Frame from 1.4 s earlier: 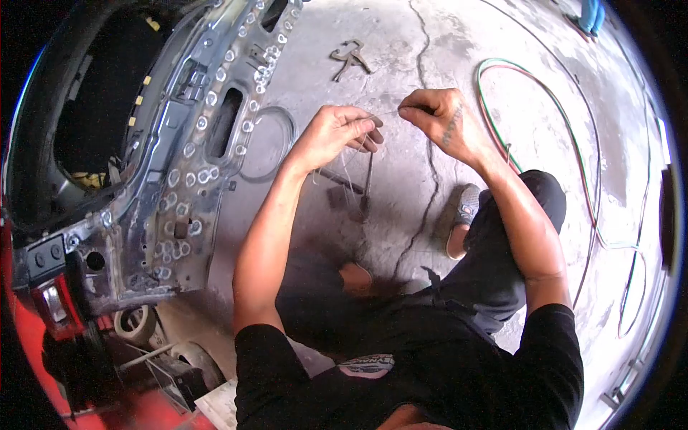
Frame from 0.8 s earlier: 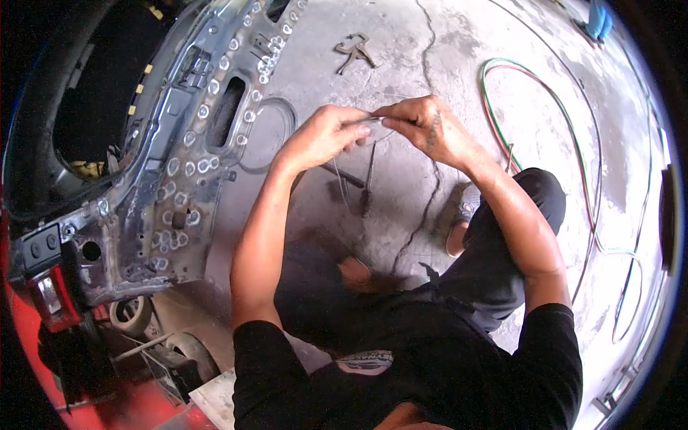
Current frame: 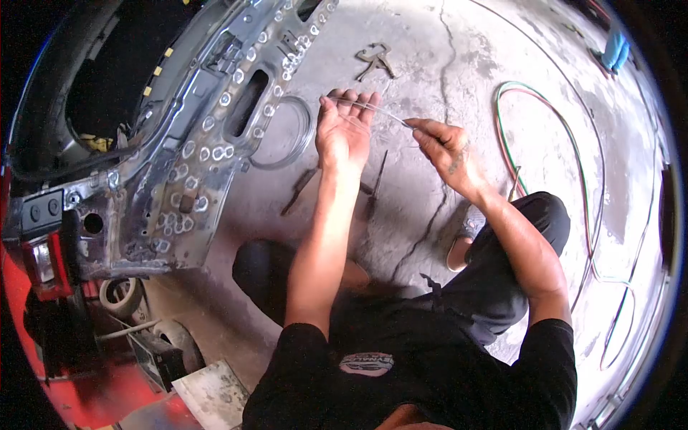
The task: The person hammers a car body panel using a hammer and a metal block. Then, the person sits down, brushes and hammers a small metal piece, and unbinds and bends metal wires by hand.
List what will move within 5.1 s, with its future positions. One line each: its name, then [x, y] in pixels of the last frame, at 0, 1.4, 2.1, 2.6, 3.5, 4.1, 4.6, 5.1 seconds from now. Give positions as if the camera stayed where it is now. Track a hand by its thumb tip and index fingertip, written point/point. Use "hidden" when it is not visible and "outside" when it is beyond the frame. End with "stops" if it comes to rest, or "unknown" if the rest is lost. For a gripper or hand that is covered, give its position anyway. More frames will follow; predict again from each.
bundle of thin metal wires: [376, 109] [402, 138] [396, 112] [374, 103] [379, 106] [407, 122] [413, 108] [384, 97]
left hand: [322, 97]/[340, 92] [409, 148]/[408, 145] [392, 101]/[400, 112] [323, 57]/[339, 51] [325, 72]/[336, 76] [409, 129]/[412, 128] [409, 115]/[408, 124] [327, 43]/[346, 40]
right hand: [422, 138]/[412, 127] [419, 143]/[412, 137] [444, 109]/[439, 110] [397, 162]/[401, 164] [410, 139]/[398, 116] [426, 127]/[417, 114] [450, 112]/[445, 103] [408, 156]/[407, 156]

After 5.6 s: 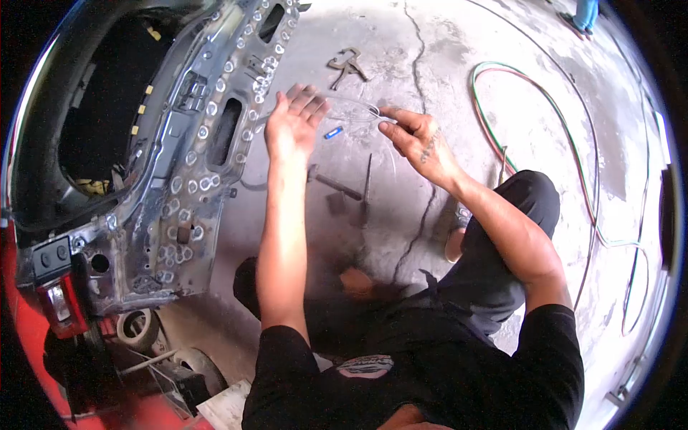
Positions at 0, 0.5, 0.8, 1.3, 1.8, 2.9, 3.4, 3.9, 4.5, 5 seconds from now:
bundle of thin metal wires: [360, 109] [371, 132] [371, 134] [328, 118] [356, 118] [354, 128] [324, 109] [339, 136] [359, 136] [308, 126]
left hand: [279, 94]/[299, 88] [374, 137]/[382, 123] [370, 141]/[373, 148] [262, 81]/[281, 71] [254, 98]/[266, 94] [343, 122]/[352, 132] [246, 90]/[266, 81] [276, 128]/[263, 126] [362, 150]/[367, 148] [271, 88]/[296, 85]
right hand: [386, 129]/[383, 113] [383, 138]/[377, 131] [390, 134]/[384, 128] [365, 173]/[368, 174] [385, 135]/[380, 130] [388, 121]/[385, 118] [369, 159]/[363, 153] [377, 134]/[368, 125] [381, 133]/[376, 125] [378, 142]/[379, 147]

